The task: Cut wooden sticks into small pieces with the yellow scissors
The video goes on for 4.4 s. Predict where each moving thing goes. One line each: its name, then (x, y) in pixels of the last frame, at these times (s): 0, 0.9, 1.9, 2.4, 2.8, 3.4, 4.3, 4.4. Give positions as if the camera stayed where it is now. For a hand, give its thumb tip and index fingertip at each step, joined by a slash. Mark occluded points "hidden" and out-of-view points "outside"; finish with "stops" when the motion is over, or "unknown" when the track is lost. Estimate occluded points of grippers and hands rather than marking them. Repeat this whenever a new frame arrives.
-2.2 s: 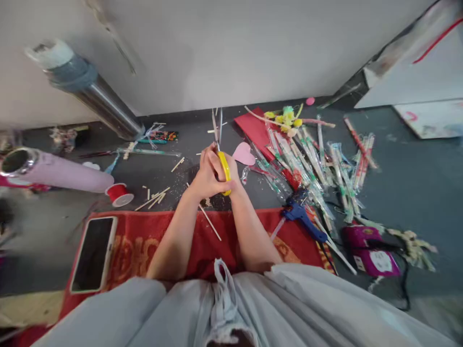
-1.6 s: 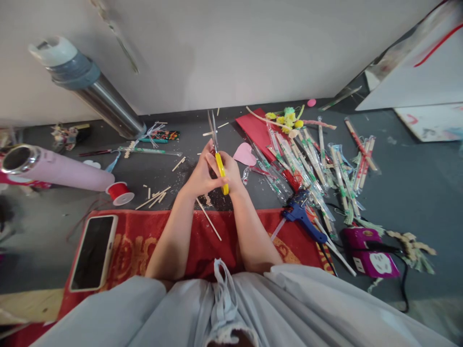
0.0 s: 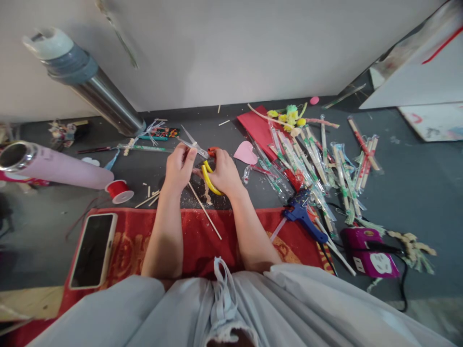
yellow-handled scissors: (205, 158) (203, 159) (216, 149) (206, 153) (203, 159) stops
short wooden stick: (193, 146) (193, 146) (203, 166) (195, 139) (190, 144) stops
left hand: (195, 150)/(194, 155) (193, 150)/(193, 153) (215, 173)/(207, 180) (192, 146)/(188, 140) (189, 148)/(188, 147) stops
right hand: (192, 168)/(207, 153) (196, 169)/(207, 154) (200, 157)/(222, 147) (194, 166)/(210, 151) (191, 173)/(203, 156) (191, 175)/(202, 157) stops

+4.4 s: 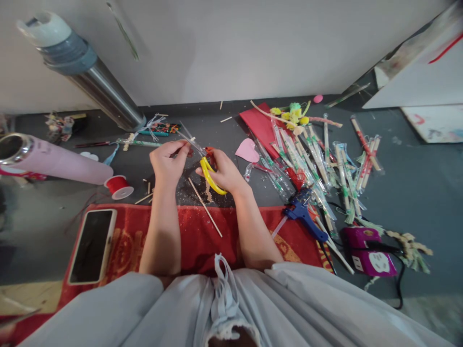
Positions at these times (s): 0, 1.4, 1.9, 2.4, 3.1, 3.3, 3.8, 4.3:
yellow-handled scissors: (204, 157) (214, 145) (213, 146) (212, 147) (207, 153) (206, 155) (214, 151) (220, 146)
short wooden stick: (190, 141) (206, 126) (204, 127) (204, 126) (190, 141) (189, 143) (199, 150) hidden
right hand: (194, 169)/(204, 157) (203, 153)/(210, 161) (201, 154)/(207, 162) (202, 154)/(208, 159) (195, 164)/(210, 150) (193, 168)/(208, 150) (202, 158)/(217, 147) (207, 151)/(225, 143)

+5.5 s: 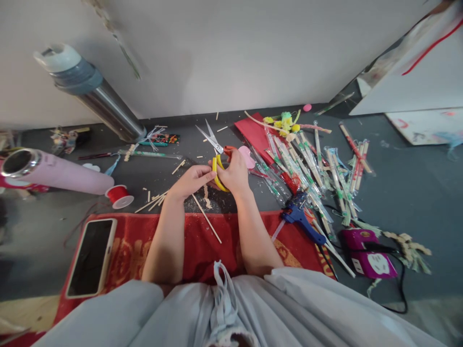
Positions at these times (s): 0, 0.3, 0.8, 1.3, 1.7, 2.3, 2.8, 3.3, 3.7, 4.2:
yellow-handled scissors: (219, 153) (220, 154) (219, 154) (211, 159) (204, 164) (202, 164) (203, 164) (203, 164) (203, 164) (217, 154)
short wooden stick: hidden hidden hidden (199, 145) (192, 150) (190, 151) (191, 152) (190, 152) (190, 152) (209, 135)
left hand: (220, 175)/(220, 182) (220, 174)/(221, 179) (218, 173)/(217, 184) (197, 154)/(194, 154) (189, 154)/(191, 156) (188, 152)/(190, 160) (191, 152)/(191, 158) (189, 153)/(191, 160) (190, 151)/(192, 157) (226, 187)/(217, 146)
right hand: (208, 160)/(223, 152) (209, 160)/(224, 151) (208, 161)/(224, 155) (200, 169)/(213, 157) (196, 176)/(205, 162) (194, 177)/(203, 163) (195, 176)/(203, 162) (193, 177)/(204, 164) (197, 173)/(205, 164) (208, 158)/(208, 163)

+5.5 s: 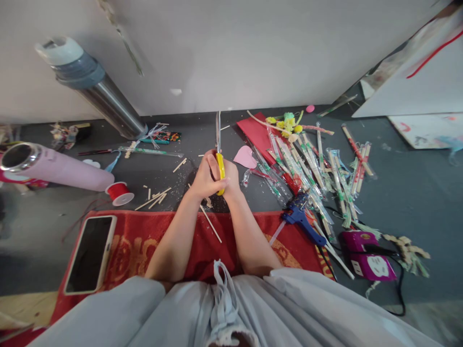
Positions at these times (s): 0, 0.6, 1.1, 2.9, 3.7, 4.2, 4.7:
yellow-handled scissors: (219, 154) (216, 152) (216, 149) (209, 176) (218, 150) (223, 150) (226, 150)
left hand: (227, 181)/(218, 151) (226, 177)/(213, 145) (222, 149)/(210, 120) (268, 104)/(264, 103) (205, 114)/(203, 118) (201, 159)/(199, 162) (206, 169)/(204, 169)
right hand: (206, 156)/(208, 167) (206, 154)/(207, 168) (209, 152)/(206, 172) (201, 163)/(206, 165) (207, 150)/(211, 172) (214, 151)/(214, 172) (218, 153)/(220, 169)

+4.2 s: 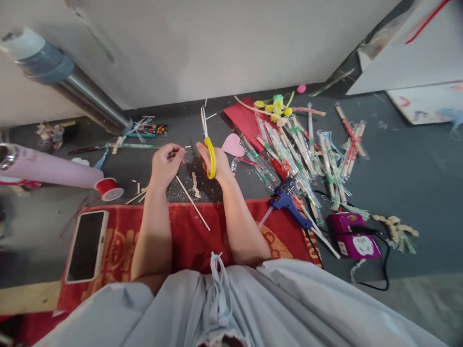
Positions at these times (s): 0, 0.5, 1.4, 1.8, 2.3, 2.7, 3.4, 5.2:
left hand: (184, 151)/(183, 154) (190, 161)/(190, 162) (190, 171)/(192, 169) (192, 172)/(193, 172) (198, 165)/(198, 170) (184, 162)/(183, 168) (157, 162)/(158, 161) (152, 158)/(153, 158)

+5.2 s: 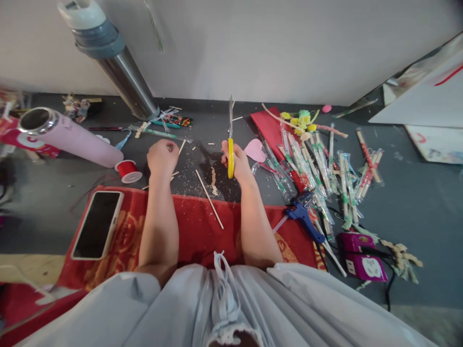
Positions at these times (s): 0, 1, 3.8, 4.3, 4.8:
yellow-handled scissors: (231, 140) (234, 138) (257, 143) (244, 182) (235, 186)
left hand: (174, 147)/(175, 147) (175, 175)/(173, 174) (187, 162)/(183, 156) (202, 178)/(202, 173) (211, 187)/(203, 187)
right hand: (223, 140)/(222, 152) (225, 139)/(225, 153) (245, 145)/(250, 154) (235, 185)/(239, 190) (225, 191)/(236, 194)

